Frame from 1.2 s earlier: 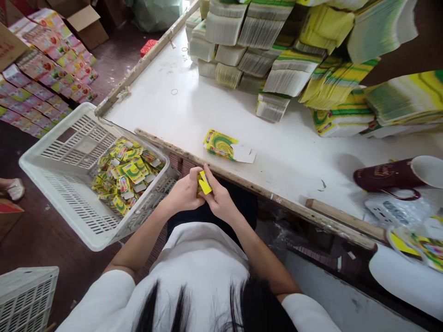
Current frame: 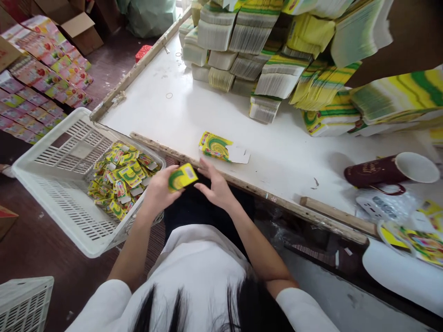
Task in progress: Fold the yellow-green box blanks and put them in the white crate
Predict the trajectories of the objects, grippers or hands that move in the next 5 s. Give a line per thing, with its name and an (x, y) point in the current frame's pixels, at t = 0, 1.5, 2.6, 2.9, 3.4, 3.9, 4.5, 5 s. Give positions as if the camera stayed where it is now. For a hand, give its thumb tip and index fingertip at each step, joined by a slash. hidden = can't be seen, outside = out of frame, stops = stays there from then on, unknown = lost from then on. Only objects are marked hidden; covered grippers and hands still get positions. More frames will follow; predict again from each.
yellow-green box blank: (221, 148) (199, 167) (204, 185) (199, 178) (195, 182) (128, 160) hidden hidden
yellow-green box blank: hidden (224, 145) (224, 145) (224, 145) (224, 145) (220, 143) (177, 169) (187, 172)
left hand: (179, 187)/(175, 166) (152, 168)/(162, 149) (203, 199)/(199, 179) (201, 194)/(200, 172) (195, 193)/(193, 175) (151, 170)/(119, 155) (174, 162)/(190, 154) (183, 171)/(182, 170)
right hand: (198, 182)/(201, 157) (212, 170)/(201, 168) (198, 178)/(193, 170) (194, 187)/(196, 162) (202, 190)/(195, 185) (220, 155)/(225, 141) (188, 191)/(194, 176) (195, 180)/(197, 180)

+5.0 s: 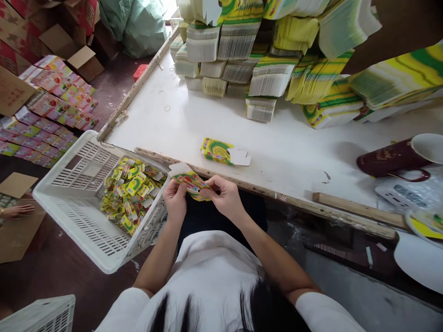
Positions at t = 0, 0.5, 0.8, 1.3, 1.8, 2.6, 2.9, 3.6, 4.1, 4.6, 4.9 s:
yellow-green box blank: (190, 183) (199, 185) (206, 189) (209, 186) (202, 183) (202, 186) (202, 187) (145, 176) hidden hidden hidden
yellow-green box blank: (222, 152) (222, 152) (222, 152) (222, 152) (222, 152) (222, 152) (222, 152) (220, 152) (191, 182) (186, 181) (191, 185)
left hand: (188, 181)/(186, 180) (205, 200)/(197, 176) (206, 200)/(198, 177) (206, 195)/(201, 180) (202, 195)/(193, 178) (202, 196)/(196, 176) (203, 196)/(197, 180) (160, 184)/(137, 169) (193, 185)/(193, 166) (175, 189)/(186, 175) (187, 185)/(183, 181)
right hand: (200, 189)/(202, 188) (209, 194)/(205, 182) (214, 179)/(225, 165) (216, 181)/(214, 178) (216, 194)/(210, 188) (209, 187)/(203, 171) (207, 192)/(198, 183) (216, 167)/(219, 148) (205, 189)/(205, 165) (195, 198)/(198, 183) (200, 190)/(204, 189)

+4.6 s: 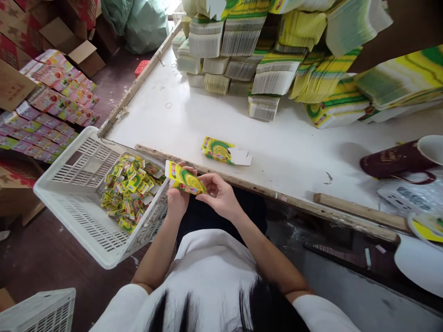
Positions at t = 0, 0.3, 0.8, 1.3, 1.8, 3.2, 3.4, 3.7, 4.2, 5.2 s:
yellow-green box blank: (186, 179) (190, 183) (196, 186) (205, 192) (200, 191) (197, 181) (195, 183) (197, 180) hidden hidden
yellow-green box blank: (223, 151) (223, 151) (223, 151) (223, 151) (223, 151) (223, 151) (223, 151) (223, 151) (219, 150) (189, 181)
left hand: (175, 187)/(186, 173) (187, 183)/(183, 179) (201, 202)/(189, 166) (207, 205)/(203, 192) (201, 199)/(194, 184) (190, 186)/(178, 178) (187, 184)/(176, 176) (191, 185)/(185, 176) (124, 187)/(108, 182) (187, 184)/(184, 179)
right hand: (195, 197)/(198, 181) (199, 189)/(204, 187) (202, 197)/(196, 201) (206, 188)/(192, 178) (206, 193)/(199, 177) (208, 188)/(204, 182) (209, 191)/(204, 186) (207, 186)/(202, 178) (226, 157)/(226, 148) (196, 193)/(195, 184)

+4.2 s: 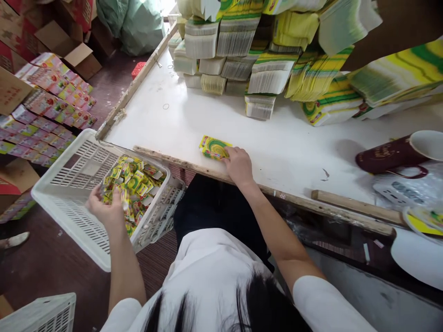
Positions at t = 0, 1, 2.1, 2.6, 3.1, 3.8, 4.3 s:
yellow-green box blank: (218, 149) (188, 181) (202, 187) (203, 189) (197, 188) (198, 186) (193, 185)
left hand: (123, 187)/(107, 183) (186, 183)/(183, 179) (206, 201)/(199, 178) (204, 199)/(200, 180) (198, 198)/(194, 178) (197, 196)/(189, 170) (186, 182)/(181, 174)
right hand: (225, 156)/(224, 147) (195, 193)/(194, 183) (210, 185)/(208, 164) (206, 191)/(198, 177) (206, 190)/(198, 180) (200, 196)/(194, 186) (204, 196)/(199, 190)

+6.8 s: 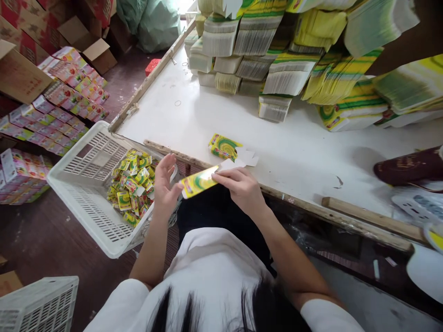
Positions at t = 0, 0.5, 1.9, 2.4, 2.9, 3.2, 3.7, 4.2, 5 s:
yellow-green box blank: (203, 181) (203, 177) (209, 182) (208, 183) (161, 172) hidden hidden hidden hidden
yellow-green box blank: (230, 149) (230, 149) (230, 149) (230, 149) (230, 149) (227, 146) (181, 174) (205, 172) (217, 193)
left hand: (192, 185)/(180, 158) (212, 191)/(199, 164) (209, 194)/(203, 174) (203, 195)/(203, 176) (168, 185)/(153, 168) (167, 182)/(156, 170) (163, 169)/(193, 155) (186, 175)/(183, 164) (217, 204)/(215, 184)
right hand: (219, 180)/(207, 180) (215, 185)/(221, 170) (215, 184)/(209, 165) (214, 192)/(207, 185) (218, 168)/(223, 151) (233, 159)/(235, 146) (189, 204)/(193, 182) (217, 179)/(213, 178) (217, 179)/(216, 182)

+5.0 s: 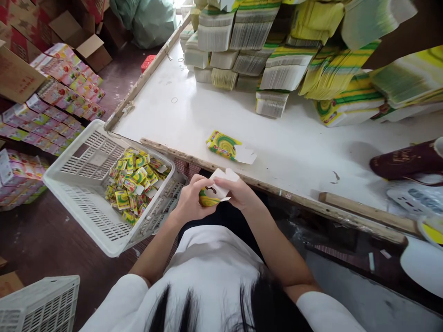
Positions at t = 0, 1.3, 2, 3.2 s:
yellow-green box blank: (214, 191) (205, 180) (130, 169) hidden
yellow-green box blank: (228, 148) (228, 148) (225, 145) (199, 180)
left hand: (216, 202)/(213, 182) (205, 192)/(201, 174) (155, 180)/(126, 165) (199, 200)/(188, 161)
right hand: (214, 177)/(214, 180) (213, 187)/(204, 180) (230, 156)/(234, 145) (212, 184)/(201, 188)

